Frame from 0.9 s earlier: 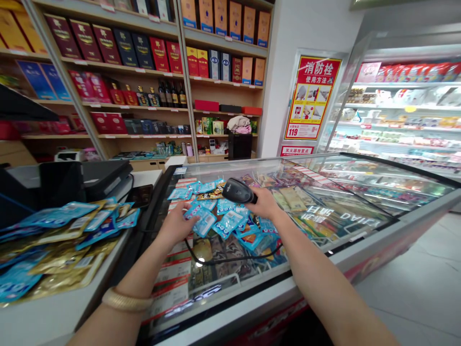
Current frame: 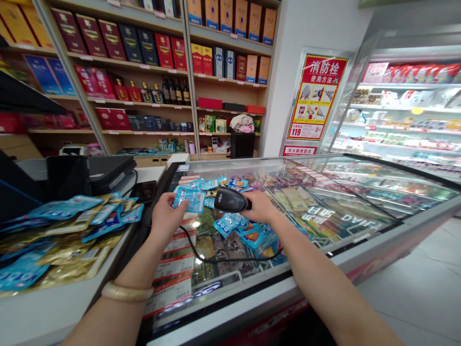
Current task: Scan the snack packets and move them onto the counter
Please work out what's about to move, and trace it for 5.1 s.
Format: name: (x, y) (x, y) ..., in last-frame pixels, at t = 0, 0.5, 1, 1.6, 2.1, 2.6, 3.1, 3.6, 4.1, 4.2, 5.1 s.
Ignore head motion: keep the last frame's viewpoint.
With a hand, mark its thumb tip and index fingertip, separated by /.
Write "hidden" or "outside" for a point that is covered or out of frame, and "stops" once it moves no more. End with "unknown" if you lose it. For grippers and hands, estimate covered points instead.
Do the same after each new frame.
black handheld barcode scanner: (231, 200) (231, 200) (235, 198) (237, 196) (243, 190) (246, 186) (241, 191) (233, 200) (232, 200) (232, 200) (240, 194)
blue snack packet: (189, 200) (189, 200) (130, 204) (37, 212) hidden hidden hidden hidden hidden hidden hidden
blue snack packet: (226, 224) (226, 224) (226, 224) (226, 224) (226, 224) (228, 220) (204, 205) (194, 201) (194, 201) (194, 201) (38, 207)
right hand: (241, 211)/(238, 207) (241, 211)/(237, 207) (242, 209)/(236, 202) (243, 208)/(235, 197) (248, 202)/(245, 194) (251, 198)/(249, 190) (247, 203)/(244, 197) (241, 210)/(238, 205) (242, 210)/(238, 205) (242, 210)/(238, 205) (246, 206)/(239, 199)

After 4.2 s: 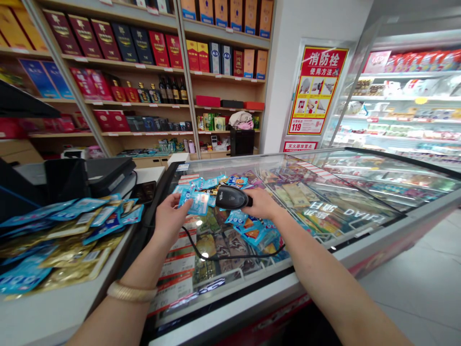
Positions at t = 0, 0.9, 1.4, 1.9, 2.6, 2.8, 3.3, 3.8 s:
black handheld barcode scanner: (232, 198) (239, 192) (239, 192) (241, 187) stops
blue snack packet: (193, 201) (37, 211) (35, 214) hidden hidden hidden hidden hidden
blue snack packet: (236, 218) (236, 218) (236, 218) (236, 218) (238, 214) (235, 215) (233, 218) (217, 203)
left hand: (195, 199)/(188, 198) (22, 215)/(13, 211) (25, 220)/outside (78, 200)/(54, 184) (239, 219)/(226, 217) (232, 223)/(223, 218) (232, 224)/(222, 213) (215, 205)/(208, 205)
right hand: (242, 208)/(238, 203) (245, 204)/(238, 197) (246, 204)/(240, 198) (245, 201)/(242, 192) (247, 198)/(246, 192) stops

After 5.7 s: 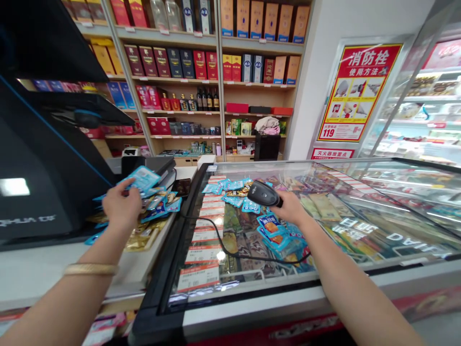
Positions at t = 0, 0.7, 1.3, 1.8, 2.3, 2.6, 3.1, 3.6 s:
black handheld barcode scanner: (264, 194) (266, 190) (268, 186) (270, 186) (261, 193) (259, 195) (258, 195) (262, 194)
blue snack packet: (271, 225) (271, 225) (277, 225) (259, 206) (234, 189) (232, 189) (233, 188) (227, 183)
right hand: (271, 206)/(266, 200) (270, 203)/(268, 196) (273, 199)/(271, 191) (274, 198)/(273, 191) (267, 207)/(263, 199) (265, 209)/(261, 202) (265, 209)/(262, 203) (267, 208)/(263, 199)

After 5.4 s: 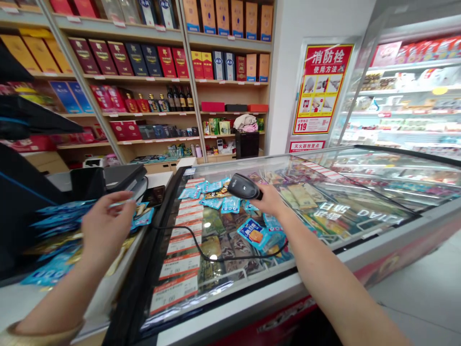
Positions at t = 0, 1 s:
blue snack packet: (254, 234) (243, 228)
left hand: (136, 203)/(132, 195) (234, 229)/(241, 225)

